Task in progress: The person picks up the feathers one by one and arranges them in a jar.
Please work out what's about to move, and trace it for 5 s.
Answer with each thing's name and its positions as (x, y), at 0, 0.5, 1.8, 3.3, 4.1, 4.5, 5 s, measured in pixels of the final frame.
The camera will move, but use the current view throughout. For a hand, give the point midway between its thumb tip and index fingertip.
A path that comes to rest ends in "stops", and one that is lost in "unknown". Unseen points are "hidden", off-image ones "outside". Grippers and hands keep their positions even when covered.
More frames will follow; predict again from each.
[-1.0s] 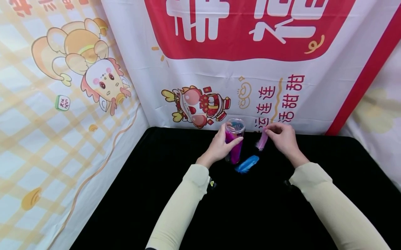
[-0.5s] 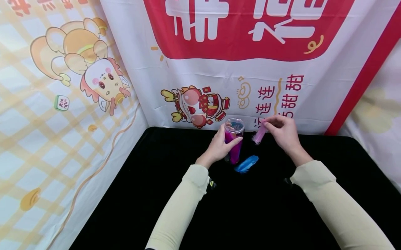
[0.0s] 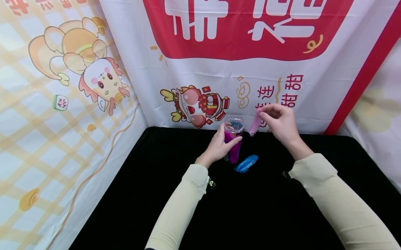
light pink feather: (256, 123) (249, 115) (236, 131) (235, 149) stops
right hand: (255, 111) (250, 102) (232, 120) (246, 122) (256, 136) (256, 144) (256, 151)

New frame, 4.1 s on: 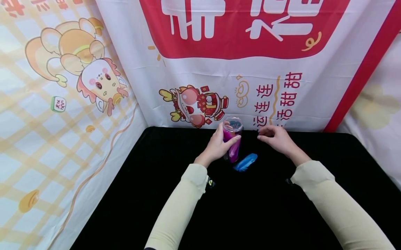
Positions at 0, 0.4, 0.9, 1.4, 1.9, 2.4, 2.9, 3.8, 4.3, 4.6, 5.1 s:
blue feather: (246, 162) (246, 162) (246, 162) (246, 162) (243, 159) (240, 158) (241, 149) (242, 136) (244, 127) (242, 120) (237, 113)
right hand: (255, 135) (255, 143) (255, 150) (252, 154) (247, 152) (240, 151) (241, 142) (240, 127) (242, 117) (242, 110) (237, 102)

